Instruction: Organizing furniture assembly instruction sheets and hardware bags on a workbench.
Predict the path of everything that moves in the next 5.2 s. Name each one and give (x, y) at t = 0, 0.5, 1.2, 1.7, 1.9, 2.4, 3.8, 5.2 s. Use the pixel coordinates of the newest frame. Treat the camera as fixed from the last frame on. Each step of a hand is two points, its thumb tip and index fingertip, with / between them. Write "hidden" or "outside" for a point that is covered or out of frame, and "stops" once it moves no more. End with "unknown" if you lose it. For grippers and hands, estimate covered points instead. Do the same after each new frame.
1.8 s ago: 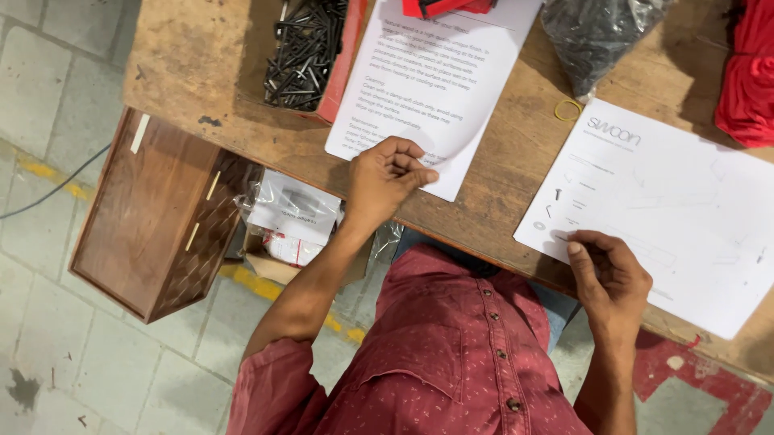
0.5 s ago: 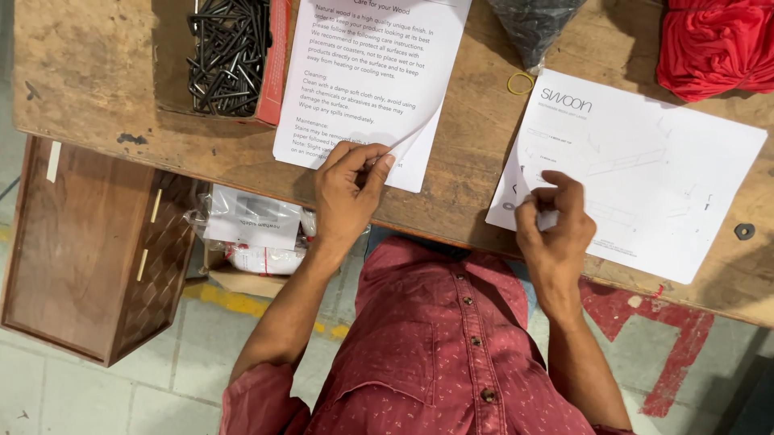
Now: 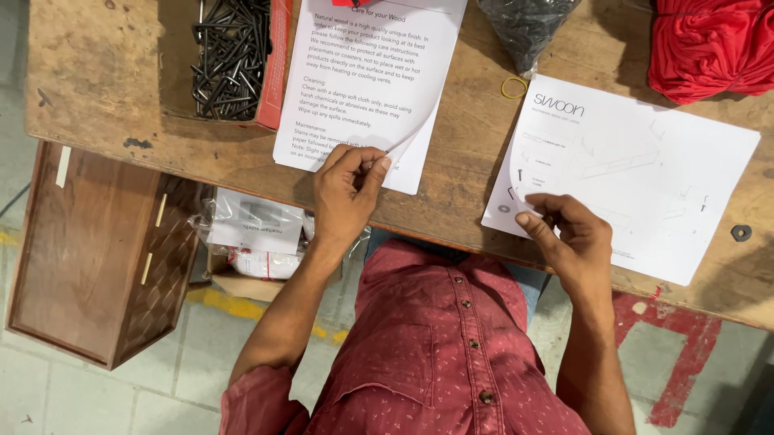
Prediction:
wood care instruction sheet: (369, 79) (391, 110) (455, 100) (428, 145) (384, 214) (574, 158) hidden (516, 146)
Swoon assembly diagram sheet: (626, 176) (666, 179) (423, 154) (403, 164) (398, 219) (574, 158) (569, 145) hidden
left hand: (386, 161)/(383, 157) (406, 214)/(415, 212) (354, 230)/(349, 220) (357, 222)/(350, 212) (329, 224)/(325, 216) (423, 159)/(395, 122) (441, 104)/(444, 77) (453, 105)/(451, 85)
right hand: (521, 218)/(530, 202) (601, 209)/(588, 224) (407, 234)/(415, 225) (490, 165)/(533, 118) (515, 157)/(564, 81) (692, 161)/(732, 129) (671, 161)/(695, 123) (539, 229)/(509, 198)

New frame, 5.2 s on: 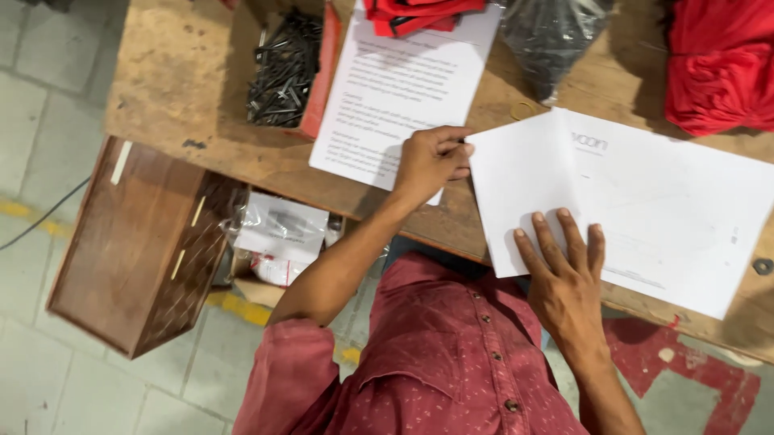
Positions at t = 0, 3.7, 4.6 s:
wood care instruction sheet: (526, 187) (593, 191) (559, 219)
left hand: (470, 147)/(470, 132) (575, 275)/(595, 249) (533, 278)/(542, 268)
right hand: (546, 266)/(518, 234) (629, 217)/(599, 206) (601, 274)/(569, 247)

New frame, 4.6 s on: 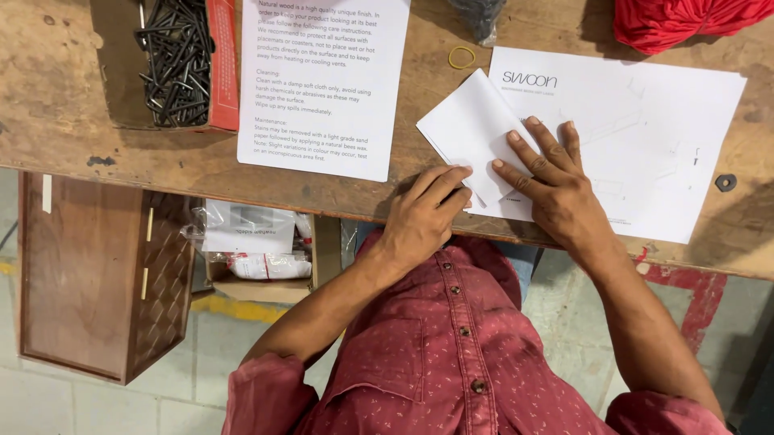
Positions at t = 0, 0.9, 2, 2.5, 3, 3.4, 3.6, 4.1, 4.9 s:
wood care instruction sheet: (479, 135) (480, 133) (487, 154) (587, 194) (511, 146) (494, 177) (517, 184) stops
left hand: (460, 204)/(466, 192) (472, 203)/(480, 191) (455, 149)/(484, 118) (535, 165)/(554, 118) (478, 122)/(489, 84) (451, 143)/(485, 123) (462, 153)/(492, 141) (463, 148)/(485, 135) (470, 152)/(488, 141)
right hand: (532, 185)/(494, 163) (530, 177)/(524, 134) (560, 194)/(549, 156) (485, 140)/(471, 100) (529, 153)/(538, 106) (553, 164)/(561, 141) (555, 178)/(553, 156) outside outside

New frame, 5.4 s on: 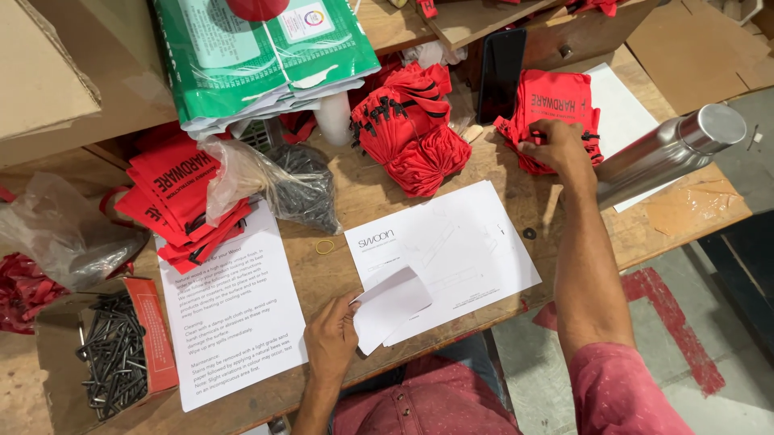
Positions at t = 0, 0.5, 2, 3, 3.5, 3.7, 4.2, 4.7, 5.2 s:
wood care instruction sheet: (391, 307) (391, 308) (482, 260) (424, 295) (451, 274) (440, 286) (432, 292) (437, 298) (433, 287)
red hardware pouch: (555, 106) (557, 104) (373, 241) (366, 256) (360, 251) (362, 247) (358, 252) (373, 236) (381, 223)
left hand: (352, 305)/(355, 293) (354, 307)/(357, 294) (427, 267)/(416, 259) (397, 293)/(375, 276) (391, 275)/(386, 270) (394, 273)/(391, 269) (400, 267)/(395, 262) (420, 259)/(419, 248) (394, 280)/(398, 258)
right hand: (528, 144)/(532, 133) (560, 112)/(559, 121) (501, 272)/(500, 252) (417, 269)/(416, 277) (462, 296)/(467, 275) (444, 308)/(446, 286) (439, 311)/(435, 291) (436, 313)/(429, 294) (439, 302)/(431, 290)

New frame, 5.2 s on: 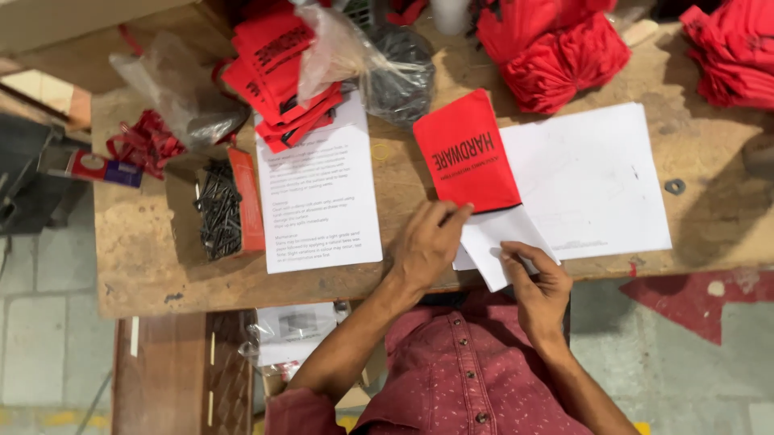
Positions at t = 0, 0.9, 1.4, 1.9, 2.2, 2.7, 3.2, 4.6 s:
red hardware pouch: (467, 155) (464, 177) (463, 193) (461, 191) (361, 185) (281, 151) stops
wood care instruction sheet: (319, 187) (319, 187) (319, 187) (319, 187) (319, 187) (319, 187) (344, 199) (438, 189)
Swoon assembly diagram sheet: (574, 184) (574, 184) (574, 184) (574, 184) (574, 184) (574, 184) (560, 210) (450, 238)
left hand: (460, 224)/(473, 203) (459, 248)/(474, 227) (471, 251)/(480, 239) (450, 245)/(430, 216) (363, 217)/(350, 193) (372, 232)/(348, 192) (370, 260)/(367, 241) (431, 344)/(423, 322)
right hand: (506, 260)/(502, 244) (515, 270)/(522, 247) (498, 249)/(497, 241) (487, 248)/(485, 239) (453, 265)/(449, 253) (486, 268)/(487, 252) (470, 292)/(471, 256) (427, 295)/(417, 301)

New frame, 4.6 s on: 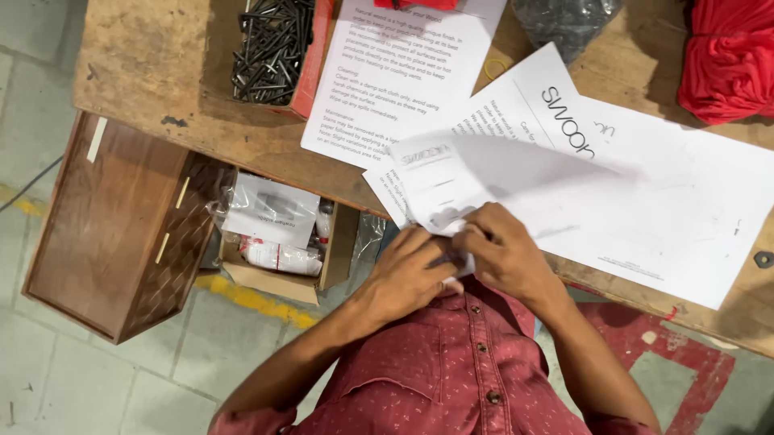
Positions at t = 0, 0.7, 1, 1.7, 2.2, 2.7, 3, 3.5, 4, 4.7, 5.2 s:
wood care instruction sheet: (514, 127) (505, 193) (575, 209) (599, 143) (562, 157) (531, 169) (514, 175) (515, 172) (506, 183) (506, 181) (543, 151)
Swoon assembly diagram sheet: (508, 187) (504, 212) (578, 213) (605, 166) (577, 155) (555, 170) hidden hidden hidden hidden hidden
left hand: (457, 290)/(457, 265) (392, 222)/(387, 206) (440, 182)/(416, 157) (479, 135)/(467, 124) (468, 116)/(467, 87) (465, 121)/(466, 106) (465, 122)/(468, 104) (467, 120)/(469, 105) (472, 119)/(478, 104) (468, 122)/(477, 104) (551, 69)/(568, 17)
right hand: (475, 240)/(465, 242) (569, 170)/(618, 124) (713, 209)/(730, 188) (629, 184)/(683, 146) (685, 188)/(701, 173) (595, 235)/(618, 194) (543, 251)/(513, 207) (532, 248)/(500, 208) (502, 195)/(532, 137) (542, 256)/(566, 222) (603, 188)/(600, 190)

